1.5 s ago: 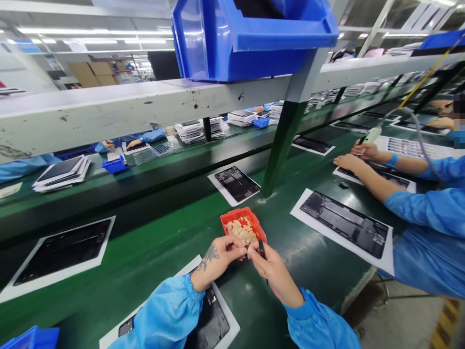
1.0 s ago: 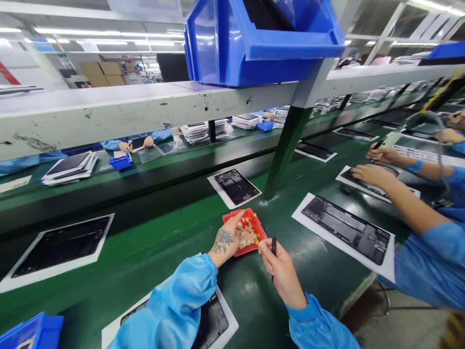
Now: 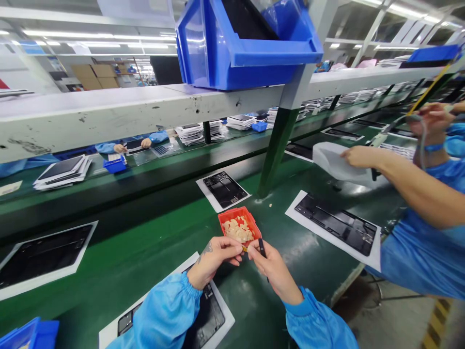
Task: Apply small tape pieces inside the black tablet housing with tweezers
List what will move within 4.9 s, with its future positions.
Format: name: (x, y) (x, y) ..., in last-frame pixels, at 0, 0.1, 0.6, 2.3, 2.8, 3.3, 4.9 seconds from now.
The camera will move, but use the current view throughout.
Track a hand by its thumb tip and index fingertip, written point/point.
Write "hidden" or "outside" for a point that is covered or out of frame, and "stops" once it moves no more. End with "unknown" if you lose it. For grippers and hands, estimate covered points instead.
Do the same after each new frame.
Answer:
black tweezers: (262, 249) (263, 248) (257, 258) (275, 200) (271, 211) (239, 249) hidden
small amber tape piece: (245, 249) (243, 247) (242, 252) hidden hidden outside hidden
right hand: (248, 245)/(252, 255) (249, 245)/(251, 248) (244, 254)/(248, 265) (271, 205)/(274, 204) (260, 208)/(259, 209) (223, 239)/(218, 251) outside

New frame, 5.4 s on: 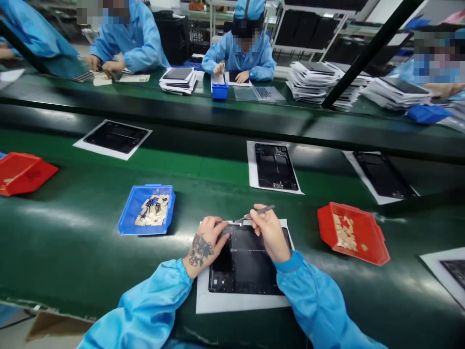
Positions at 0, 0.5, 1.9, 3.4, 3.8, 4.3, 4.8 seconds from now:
black tweezers: (256, 212) (253, 213) (247, 219) (257, 222) (254, 222) (253, 222) (252, 227)
left hand: (225, 233)/(229, 225) (219, 236)/(228, 229) (225, 243)/(229, 238) (223, 238)/(225, 229) stops
right hand: (251, 210)/(255, 206) (246, 212)/(252, 212) (238, 220)/(242, 219) (245, 224)/(248, 222) (243, 223)/(247, 222) (243, 222)/(248, 221) (240, 226)/(243, 225)

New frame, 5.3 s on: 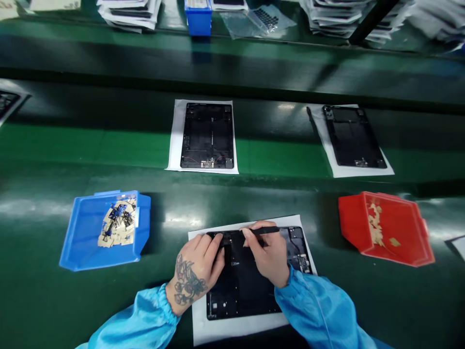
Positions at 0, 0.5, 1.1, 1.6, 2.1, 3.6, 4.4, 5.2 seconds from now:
black tweezers: (260, 231) (262, 229) (262, 228) (262, 234) (258, 233) (251, 237) (292, 215) hidden
black tablet housing on white sheet: (353, 137) (353, 137) (353, 137) (353, 137) (353, 137) (353, 137) (353, 137) (296, 134)
left hand: (220, 249)/(223, 234) (221, 250)/(223, 235) (222, 251)/(226, 233) (222, 250)/(228, 232) (223, 249)/(229, 231) (222, 252)/(229, 237) (224, 245)/(230, 229) (223, 244)/(232, 230)
right hand: (246, 231)/(251, 230) (247, 229)/(253, 227) (248, 228)/(252, 227) (248, 230)/(252, 229) (246, 231)/(250, 231) (240, 234)/(242, 234) (296, 198)/(287, 207) (306, 146)/(310, 147)

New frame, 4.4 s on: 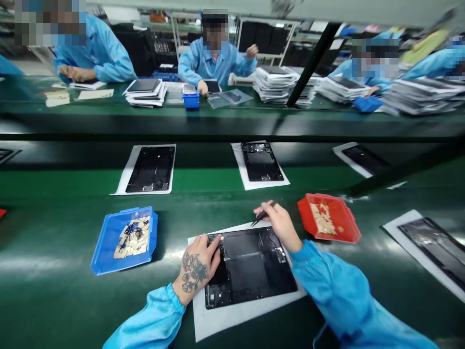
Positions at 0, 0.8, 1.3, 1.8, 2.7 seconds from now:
black tablet housing on white sheet: (248, 266) (248, 266) (248, 266) (253, 266) (205, 272)
black tablet housing on white sheet: (261, 162) (256, 162) (252, 163) (253, 160) (267, 173)
left hand: (217, 249)/(221, 235) (216, 249)/(222, 236) (216, 247)/(220, 236) (209, 239)/(215, 233) (155, 253)/(184, 227)
right hand: (261, 202)/(259, 210) (270, 170)/(273, 171) (267, 168)/(271, 168) (269, 162)/(274, 162) (300, 176)/(296, 171)

